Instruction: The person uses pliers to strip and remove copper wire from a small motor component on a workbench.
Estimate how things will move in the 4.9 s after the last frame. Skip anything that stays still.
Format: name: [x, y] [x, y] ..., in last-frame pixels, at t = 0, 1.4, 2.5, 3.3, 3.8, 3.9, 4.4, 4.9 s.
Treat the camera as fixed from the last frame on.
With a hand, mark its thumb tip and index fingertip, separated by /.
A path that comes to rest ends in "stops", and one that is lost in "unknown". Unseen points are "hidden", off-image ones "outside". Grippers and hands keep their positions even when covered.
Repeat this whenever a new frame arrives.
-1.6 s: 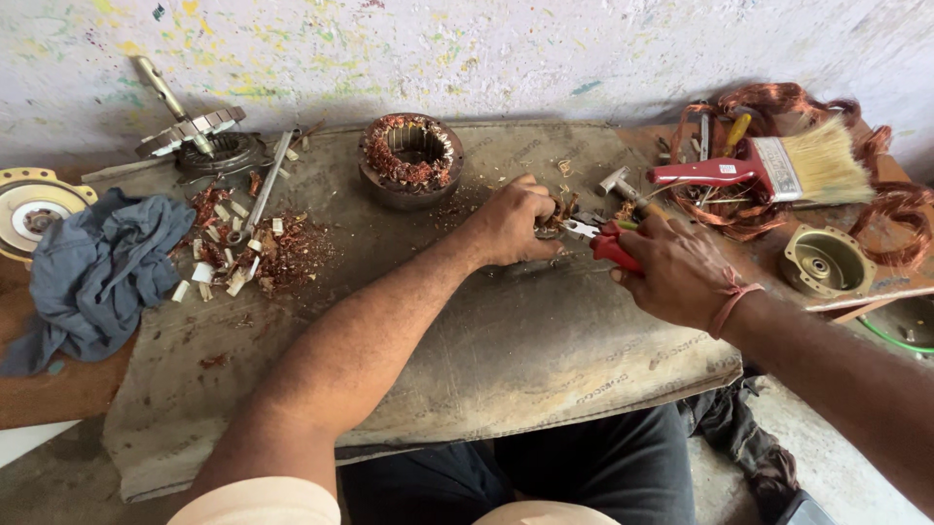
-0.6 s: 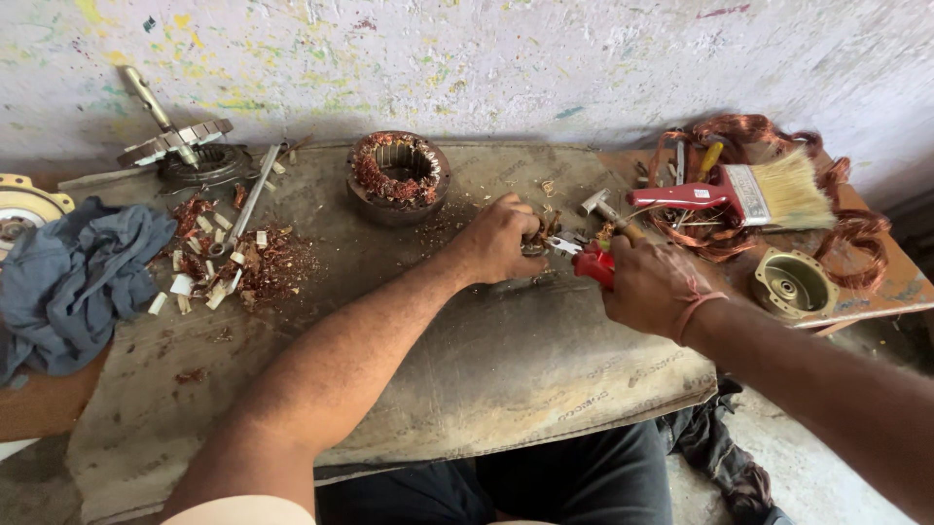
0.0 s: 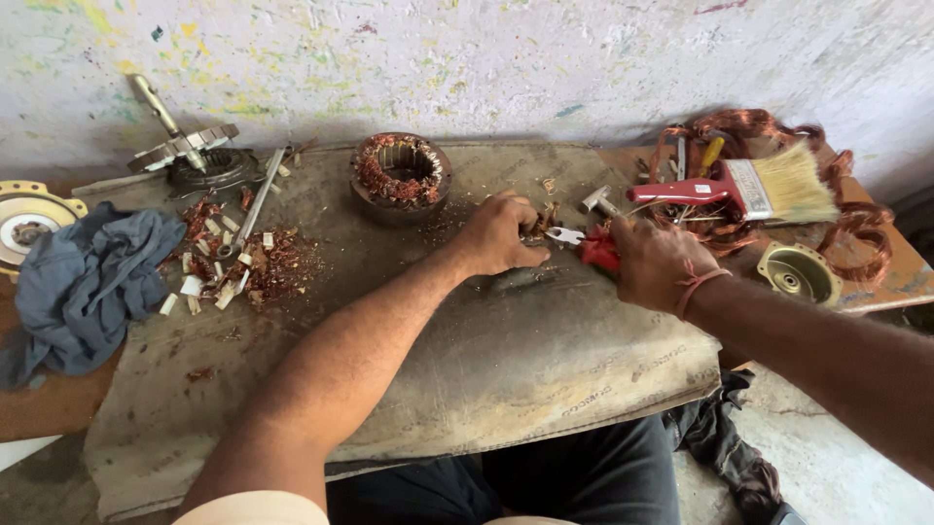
red-handled pliers: [603, 252] [594, 259] [601, 259] [607, 260] [594, 269] [595, 266] [594, 268] [606, 268]
right hand: [627, 269]/[626, 238] [597, 281]/[620, 249] [623, 272]/[624, 242] [615, 285]/[624, 256] [596, 300]/[599, 278] [590, 293]/[594, 274] [594, 291]/[597, 259] [616, 298]/[609, 270]

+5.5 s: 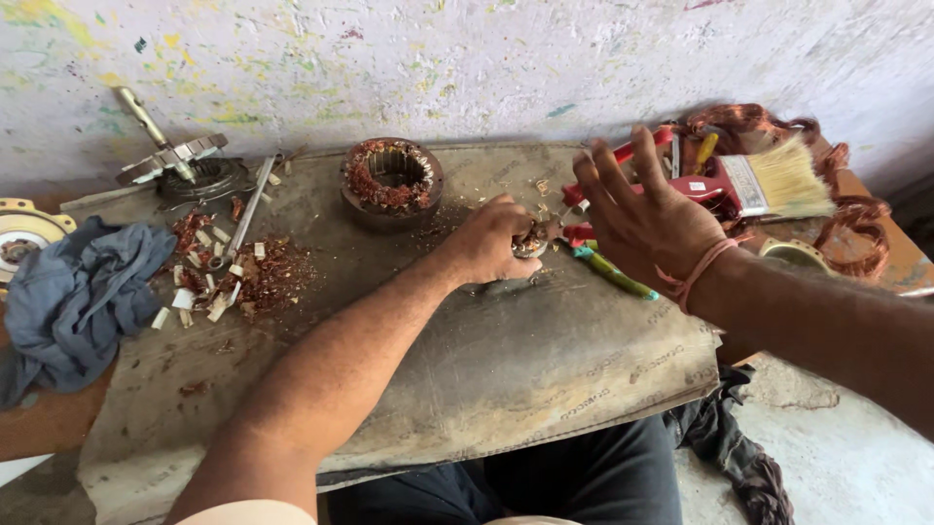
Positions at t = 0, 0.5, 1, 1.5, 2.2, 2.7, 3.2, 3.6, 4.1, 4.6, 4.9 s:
red-handled pliers: [591, 211] [586, 206] [588, 204] [590, 210] [603, 237] [592, 232] stops
small motor component with copper windings: [530, 241] [532, 240] [531, 241] [535, 238] [530, 242] [508, 223] [506, 218] [510, 218] [505, 217] [507, 223] [509, 225]
left hand: [535, 268]/[530, 246] [536, 266]/[522, 248] [536, 267]/[525, 251] [540, 263]/[526, 244] [533, 270]/[532, 243] [531, 256]/[503, 179] [522, 232]/[506, 189] [534, 231]/[509, 183] [528, 220]/[507, 181] [515, 208]/[511, 197] [517, 211]/[509, 205]
right hand: [602, 234]/[610, 195] [607, 223]/[606, 185] [587, 204]/[585, 167] [610, 219]/[606, 220] [612, 252]/[613, 249] [586, 258]/[603, 223] [582, 257]/[599, 226] [582, 257]/[598, 231] stops

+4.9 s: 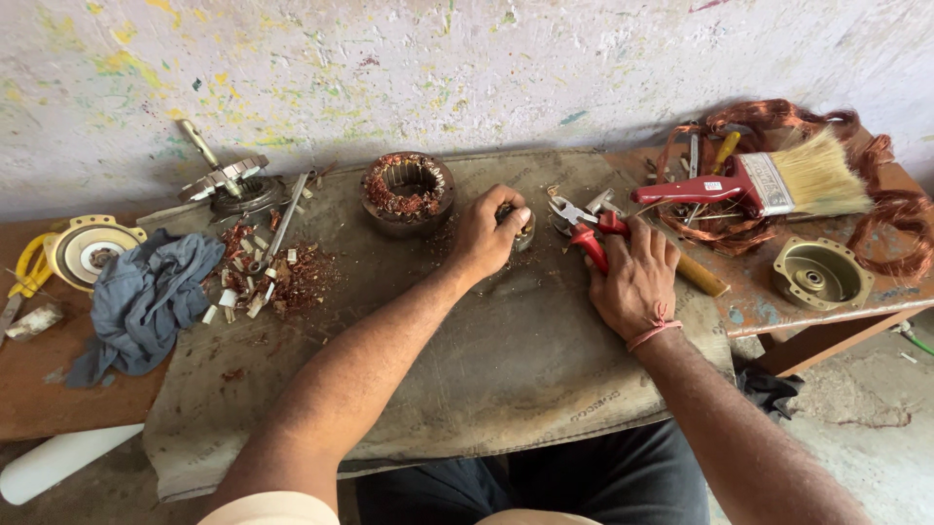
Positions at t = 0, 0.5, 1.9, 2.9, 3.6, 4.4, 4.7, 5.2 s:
small motor component with copper windings: [518, 227] [517, 229] [524, 238] stops
left hand: [525, 213]/[518, 208] [521, 270]/[526, 193] [542, 258]/[535, 187] [548, 261]/[545, 196] [548, 263]/[544, 213] stops
right hand: [589, 260]/[605, 233] [590, 259]/[607, 232] [627, 259]/[621, 230] [611, 271]/[592, 233] [629, 244]/[614, 219] [634, 251]/[610, 227] [629, 257]/[606, 234] [621, 255]/[599, 239]

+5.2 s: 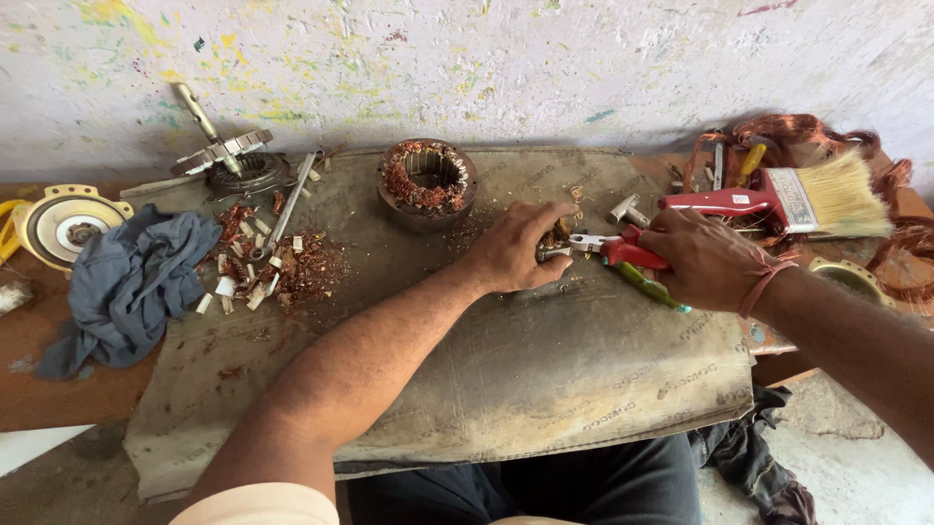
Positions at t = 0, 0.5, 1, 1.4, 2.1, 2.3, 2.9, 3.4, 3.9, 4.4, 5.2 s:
left hand: [568, 266]/[576, 210] [567, 264]/[576, 215] [569, 271]/[579, 221] [573, 263]/[579, 209] [568, 267]/[577, 216] [571, 266]/[577, 212] [570, 266]/[577, 208] [568, 265]/[574, 208] [566, 266]/[572, 206] [565, 263]/[570, 200] [571, 250]/[561, 182]
right hand: [650, 264]/[627, 245] [646, 274]/[641, 239] [661, 272]/[637, 237] [634, 286]/[645, 257] [653, 269]/[641, 235] [642, 265]/[649, 228] [632, 281]/[631, 249] [640, 265]/[630, 248] [636, 274]/[625, 246] [629, 269]/[646, 259] [600, 267]/[620, 280]

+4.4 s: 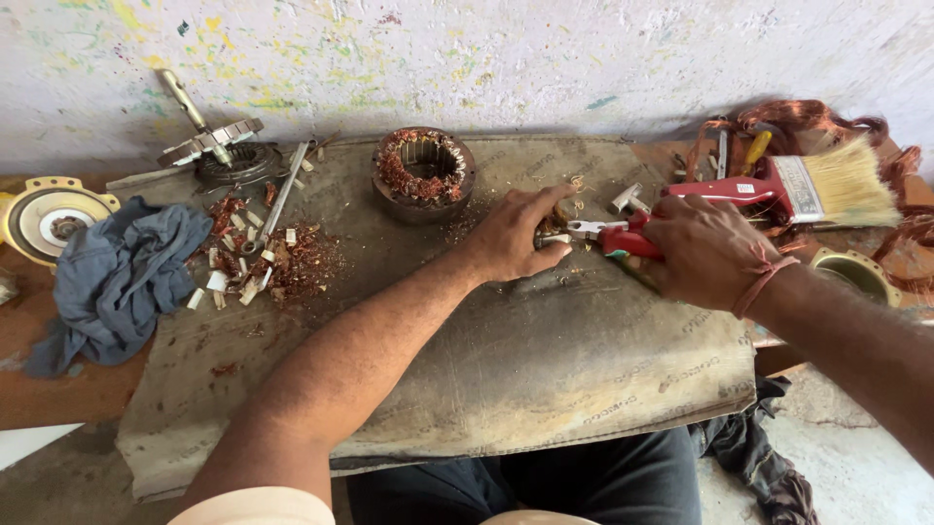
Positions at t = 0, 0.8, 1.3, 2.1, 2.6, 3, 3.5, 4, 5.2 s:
red-handled pliers: [629, 238] [623, 242] [654, 231] [622, 247] [627, 245] [625, 250] [625, 248] [623, 254] [619, 242]
left hand: [565, 254]/[569, 189] [570, 241]/[561, 171] [568, 248]/[569, 173] [570, 255]/[566, 180] [571, 257]/[568, 180] [571, 254]/[570, 180] [571, 250]/[566, 173] [572, 255]/[570, 178] [568, 235]/[561, 172]
right hand: [631, 261]/[648, 250] [601, 259]/[621, 272] [669, 254]/[674, 236] [621, 275]/[648, 263] [628, 269]/[648, 228] [631, 272]/[642, 241] [631, 272]/[643, 259] [640, 284]/[643, 267] [606, 263]/[626, 246]

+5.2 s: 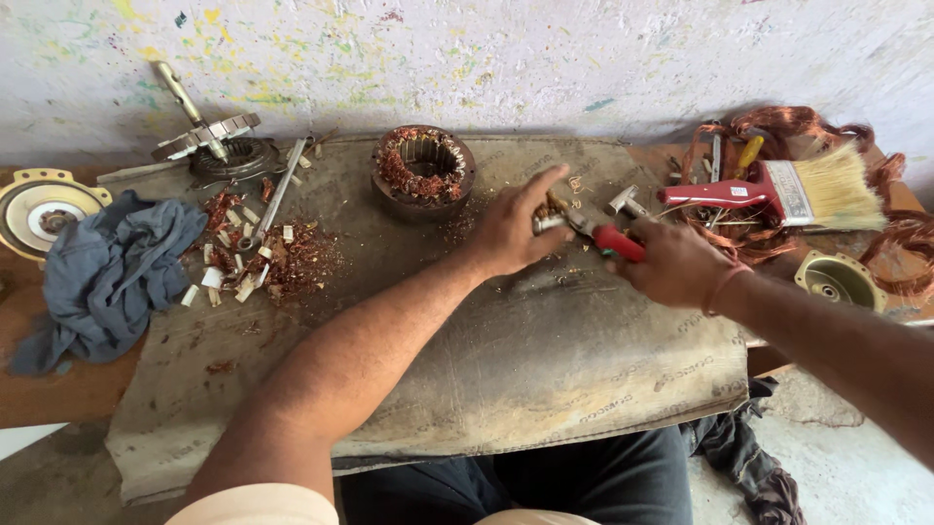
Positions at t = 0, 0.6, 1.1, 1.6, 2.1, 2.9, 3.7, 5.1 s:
red-handled pliers: [619, 244] [675, 215] [747, 172] [666, 248] [675, 224] [623, 251] [604, 252] [613, 260]
left hand: [568, 236]/[561, 174] [572, 246]/[568, 166] [568, 247]/[563, 171] [572, 242]/[566, 162] [565, 251]/[563, 169] [575, 260]/[572, 172] [574, 259]/[583, 183] [572, 261]/[580, 187]
right hand: [605, 265]/[624, 248] [651, 239]/[652, 237] [744, 214]/[720, 235] [666, 269]/[670, 257] [671, 249]/[656, 280] [635, 283]/[622, 240] [600, 286]/[612, 252] [624, 278]/[636, 229]

